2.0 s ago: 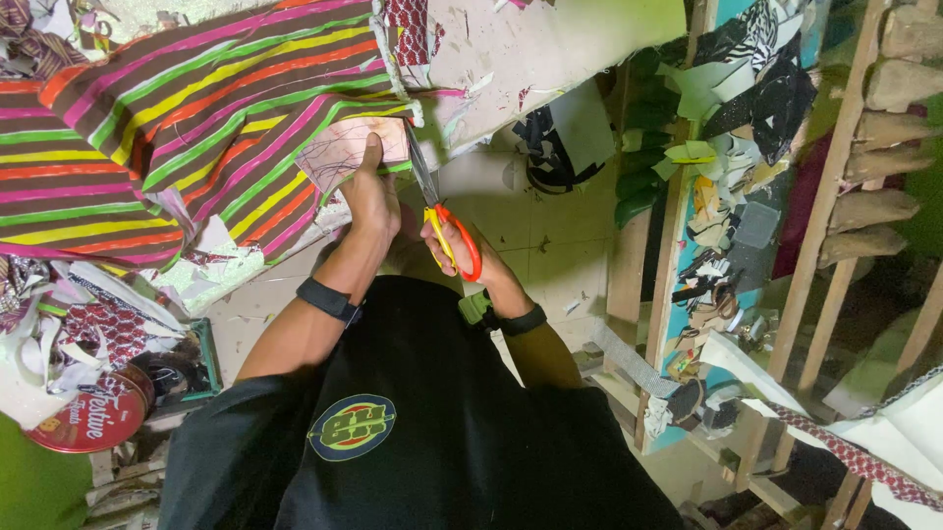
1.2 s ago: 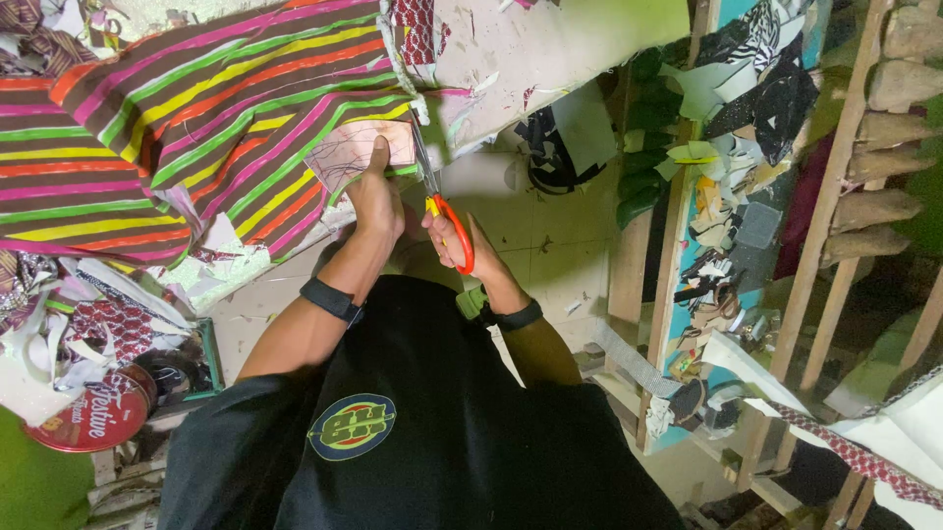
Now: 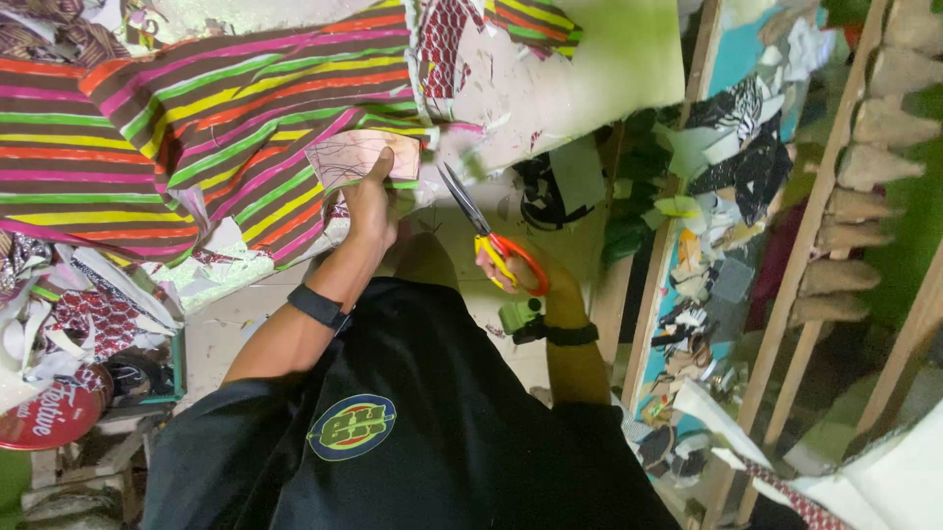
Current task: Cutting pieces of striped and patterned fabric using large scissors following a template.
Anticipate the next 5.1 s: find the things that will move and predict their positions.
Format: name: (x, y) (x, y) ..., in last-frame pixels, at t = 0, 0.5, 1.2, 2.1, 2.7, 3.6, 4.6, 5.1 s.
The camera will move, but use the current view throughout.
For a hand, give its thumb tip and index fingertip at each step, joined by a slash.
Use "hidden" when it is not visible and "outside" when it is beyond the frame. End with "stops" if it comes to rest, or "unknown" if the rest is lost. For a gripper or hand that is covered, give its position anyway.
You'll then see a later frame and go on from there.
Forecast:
large scissors with orange and yellow handles: (489, 236) (505, 149) (458, 124) (450, 133) stops
pink cardboard template with pen marks: (362, 158) (356, 117) (342, 141) (355, 150) stops
large brown fabric with colorful stripes: (221, 135) (231, 89) (255, 94) (272, 102) (275, 105) (277, 105) stops
left hand: (387, 153)/(376, 139) (384, 114)/(364, 100) (364, 133)/(344, 122) (375, 144)/(353, 136) stops
right hand: (505, 245)/(485, 263) (544, 151)/(513, 176) (490, 109)/(476, 157) (479, 126)/(471, 164) (481, 121)/(475, 162) (475, 128)/(481, 159) (482, 115)/(476, 161) (477, 127)/(481, 162)

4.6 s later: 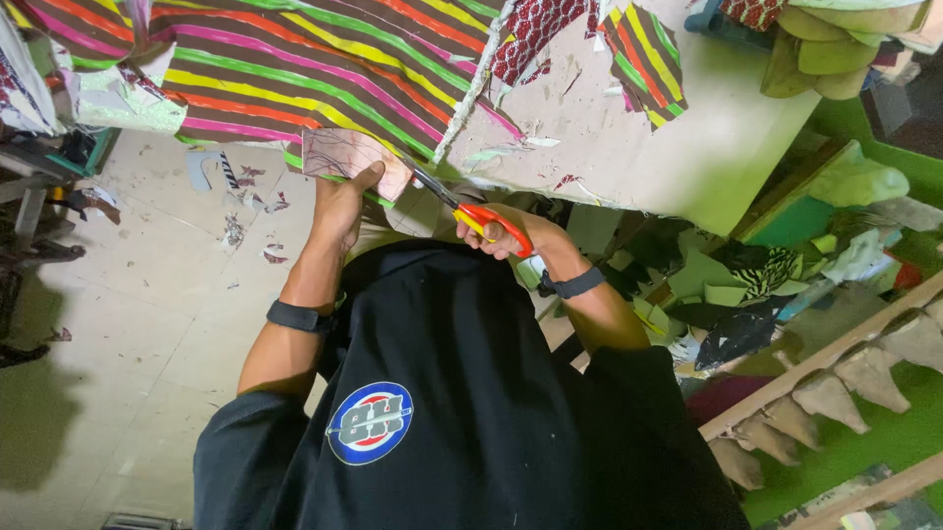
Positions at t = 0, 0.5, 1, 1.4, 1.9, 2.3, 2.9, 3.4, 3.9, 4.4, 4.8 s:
right hand: (494, 231)/(466, 239) (484, 232)/(470, 239) (474, 235)/(469, 236) (468, 232)/(477, 239) (491, 227)/(469, 238) (493, 230)/(466, 238) (475, 234)/(471, 237) (477, 240)/(466, 235) (472, 236)/(468, 236) (472, 228)/(461, 235) (463, 227)/(460, 233)

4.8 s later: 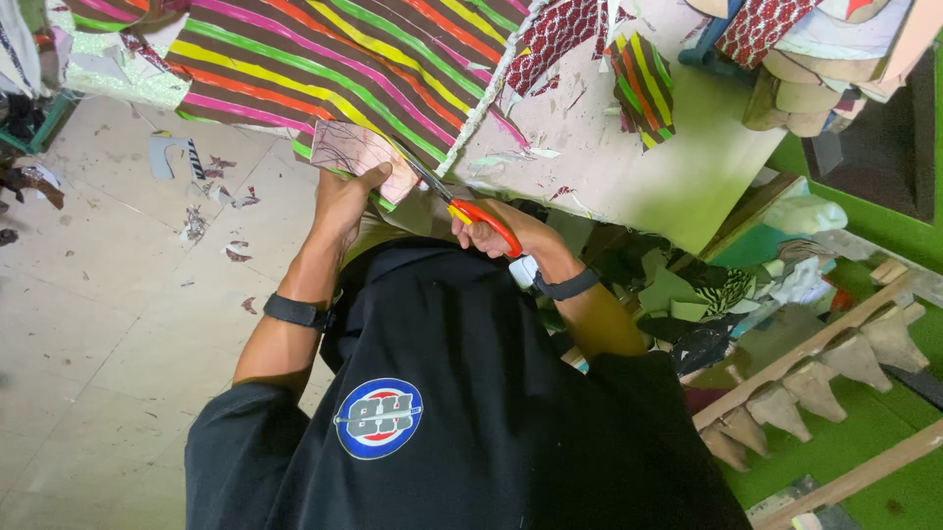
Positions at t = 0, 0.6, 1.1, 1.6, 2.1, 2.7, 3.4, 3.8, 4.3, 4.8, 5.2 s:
large scissors with orange and yellow handles: (451, 200) (449, 197) (447, 190) (444, 184) (438, 177) (435, 173) (436, 170) (437, 171) (439, 169) (497, 178) outside
large brown fabric with colorful stripes: (317, 62) (317, 63) (321, 64) (328, 65) (326, 61) (330, 62) (333, 63) (332, 61) (333, 60) (332, 49) (288, 22)
left hand: (387, 169)/(363, 134) (388, 170)/(361, 133) (389, 172)/(364, 136) (387, 172)/(358, 135) (386, 172)/(364, 134) (390, 171)/(376, 140) (390, 173)/(375, 141) (391, 174)/(378, 143) (393, 175)/(380, 144) (388, 172)/(363, 133) (389, 179)/(363, 129)
right hand: (470, 229)/(461, 235) (470, 225)/(459, 232) (471, 225)/(458, 223) (472, 211)/(458, 217) (473, 209)/(454, 208) (467, 198)/(453, 206) (475, 188)/(452, 204) (475, 190)/(451, 204) (474, 194)/(456, 202) (508, 216)/(509, 203) outside

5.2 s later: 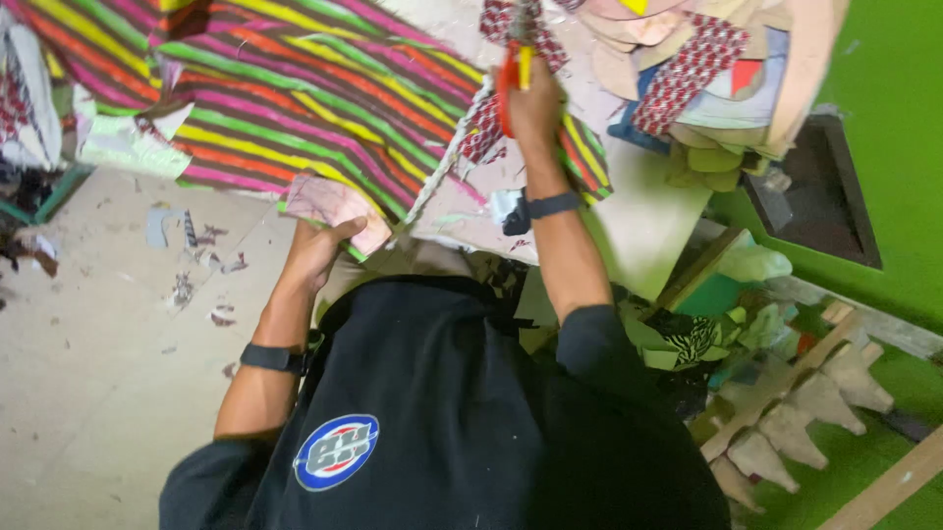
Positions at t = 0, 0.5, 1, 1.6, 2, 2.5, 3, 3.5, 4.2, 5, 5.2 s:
large scissors with orange and yellow handles: (517, 52) (489, 27) (513, 28) (482, 181) (466, 225) (459, 193) (475, 231) (468, 226) (470, 225) (456, 215) (453, 217)
pink cardboard template with pen marks: (337, 208) (352, 211) (387, 197) (381, 204) (381, 209) (383, 209) (384, 207) (382, 210) (385, 213) stops
large brown fabric with colorful stripes: (273, 96) (283, 112) (317, 113) (363, 131) (366, 138) (363, 141) (370, 137) (372, 136) (379, 137) stops
left hand: (362, 224)/(339, 182) (378, 225)/(357, 185) (411, 214)/(393, 186) (401, 213)/(394, 196) (400, 217)/(391, 200) (402, 220)/(391, 201) (403, 218)/(393, 200) (402, 220)/(395, 205) (405, 222)/(395, 203) (411, 226)/(401, 207) (410, 227)/(399, 206)
right hand: (493, 68)/(519, 67) (472, 51)/(498, 33) outside (493, 210)/(491, 202) (465, 246)/(476, 230) (456, 221)/(476, 206) (481, 248)/(480, 245) (476, 239)/(477, 244) (476, 234)/(479, 244) (465, 227)/(466, 233) (469, 230)/(466, 234)

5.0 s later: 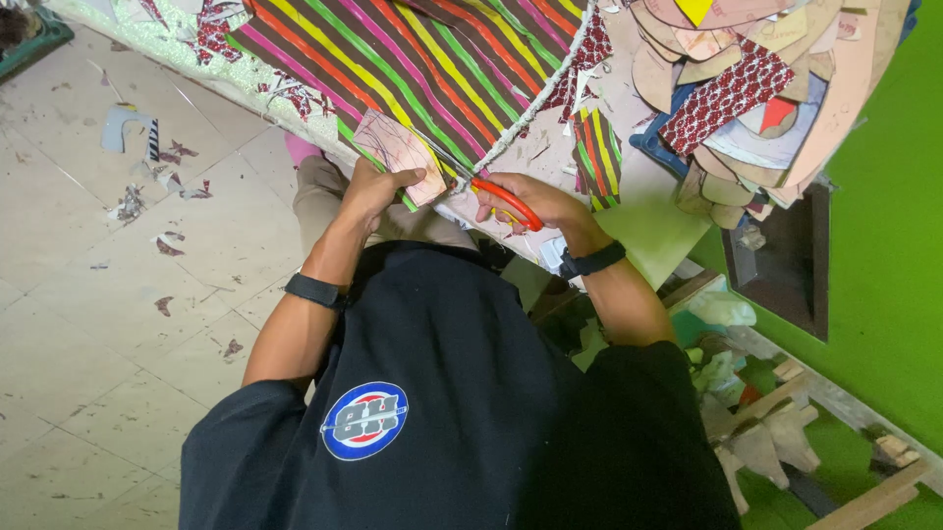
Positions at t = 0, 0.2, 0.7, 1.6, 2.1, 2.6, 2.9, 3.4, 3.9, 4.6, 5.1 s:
large scissors with orange and yellow handles: (473, 178) (471, 179) (472, 180) (467, 177) (465, 171) (466, 165) (463, 160) (463, 157) (461, 153) (457, 146) (453, 142)
right hand: (480, 195)/(475, 201) (484, 199)/(477, 202) (479, 196)/(477, 202) (481, 194)/(471, 194) (478, 192)/(470, 192) (485, 178)/(482, 191) (484, 171)/(479, 188) (485, 165)/(476, 182) (480, 164)/(480, 178) (476, 159)/(491, 178) (478, 148)/(484, 168)

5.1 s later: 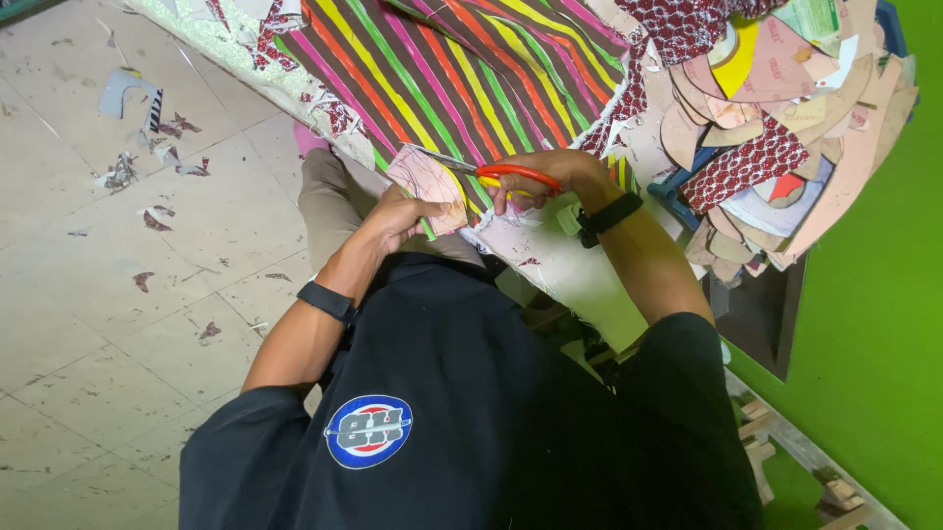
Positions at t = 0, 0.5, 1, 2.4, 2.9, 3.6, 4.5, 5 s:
large scissors with orange and yellow handles: (477, 171) (472, 169) (467, 166) (460, 157) (459, 156) (523, 148) (529, 211) (562, 273)
pink cardboard template with pen marks: (427, 183) (426, 185) (428, 189) (434, 192) (436, 195) (430, 186) (415, 174) (489, 115)
large brown fabric with colorful stripes: (460, 84) (458, 85) (459, 87) (457, 83) (461, 84) (450, 84) (460, 110) (422, 69)
left hand: (448, 205)/(444, 179) (448, 207)/(444, 180) (449, 209)/(445, 184) (452, 214)/(450, 187) (455, 217)/(453, 190) (449, 201)/(444, 182) (413, 168)/(415, 156) (486, 85)/(490, 86)
right hand: (503, 182)/(502, 198) (494, 182)/(501, 200) (488, 179)/(491, 192) (475, 174)/(488, 179) (478, 180)/(489, 176) (520, 187)/(529, 170) (519, 237)/(525, 224) (543, 297)/(556, 286)

